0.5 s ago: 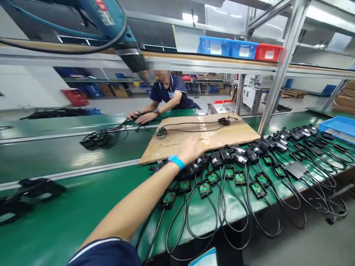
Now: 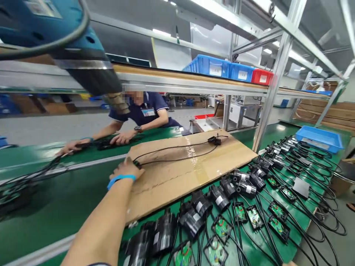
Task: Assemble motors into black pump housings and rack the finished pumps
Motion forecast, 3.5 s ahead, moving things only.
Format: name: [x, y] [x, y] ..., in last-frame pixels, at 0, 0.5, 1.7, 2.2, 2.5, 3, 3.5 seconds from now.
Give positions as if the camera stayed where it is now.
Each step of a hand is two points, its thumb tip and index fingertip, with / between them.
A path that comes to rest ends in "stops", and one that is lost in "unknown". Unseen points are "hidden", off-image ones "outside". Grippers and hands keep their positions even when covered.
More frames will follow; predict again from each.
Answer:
motor with green circuit board and cable: [136, 164] [129, 163] outside outside outside hidden hidden
left hand: [151, 161]/[136, 158] [136, 161]/[133, 156] outside unknown

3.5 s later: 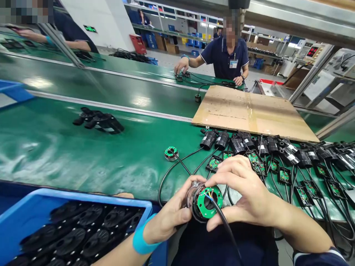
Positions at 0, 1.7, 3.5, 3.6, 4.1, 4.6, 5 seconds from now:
motor with green circuit board and cable: [207, 202] [254, 185] [182, 139] [187, 128] hidden hidden hidden
motor with green circuit board and cable: [171, 153] [171, 153] [171, 153] [171, 153] [171, 153] [162, 153] [137, 182]
black pump housing: [194, 198] [250, 186] [174, 144] [180, 130] [186, 132] stops
black pump housing: [110, 124] [110, 124] [110, 124] [110, 124] [109, 124] [102, 149] [152, 182]
left hand: [190, 212]/[208, 182] [179, 161]/[169, 159] unknown
right hand: [200, 228]/[205, 186] [244, 195]/[252, 172] [169, 154]/[182, 134] [175, 135]/[189, 124] [191, 132]/[185, 126] [157, 162]/[160, 146] [128, 217]/[129, 166]

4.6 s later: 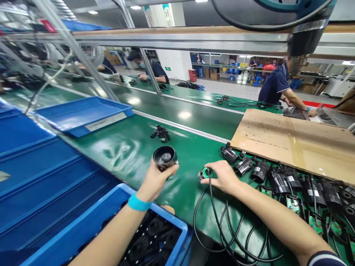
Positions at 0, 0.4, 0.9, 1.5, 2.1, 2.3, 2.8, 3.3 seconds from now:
motor with green circuit board and cable: [206, 174] [209, 226] [208, 210] [210, 198] [265, 207] [209, 211] [209, 211] [206, 206]
black pump housing: [165, 159] [194, 202] [205, 210] [211, 196] [244, 189] [210, 208] [210, 210] [206, 206]
left hand: [180, 162]/[172, 155] [210, 221]/[204, 191] [216, 231]/[212, 195] [154, 186]/[154, 184] [160, 185]/[159, 185] [160, 185]/[158, 185] [160, 184]/[158, 187] [164, 186]/[165, 186]
right hand: [202, 184]/[206, 167] outside/[214, 217] [202, 238]/[202, 206] [202, 219]/[212, 176] [217, 244]/[248, 196] [202, 227]/[209, 194] [201, 228]/[205, 196] [199, 222]/[206, 191]

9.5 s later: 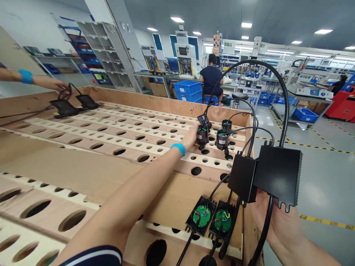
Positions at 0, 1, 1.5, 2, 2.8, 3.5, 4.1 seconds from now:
pair of black control boxes: [263, 176] [259, 177] [176, 182] [176, 197] [178, 198] [175, 203] [161, 207]
left hand: [201, 124]/[200, 127] [202, 107]/[200, 115] [189, 193]/[185, 177] [176, 190]/[169, 179] [172, 206]/[181, 197] [170, 207]/[172, 203] [153, 218]/[155, 215]
right hand: [266, 175]/[258, 153] [259, 173]/[252, 172] [189, 180]/[189, 188] [174, 182]/[179, 180] [177, 106]/[180, 107] [220, 108]/[221, 116] [209, 107]/[210, 104]

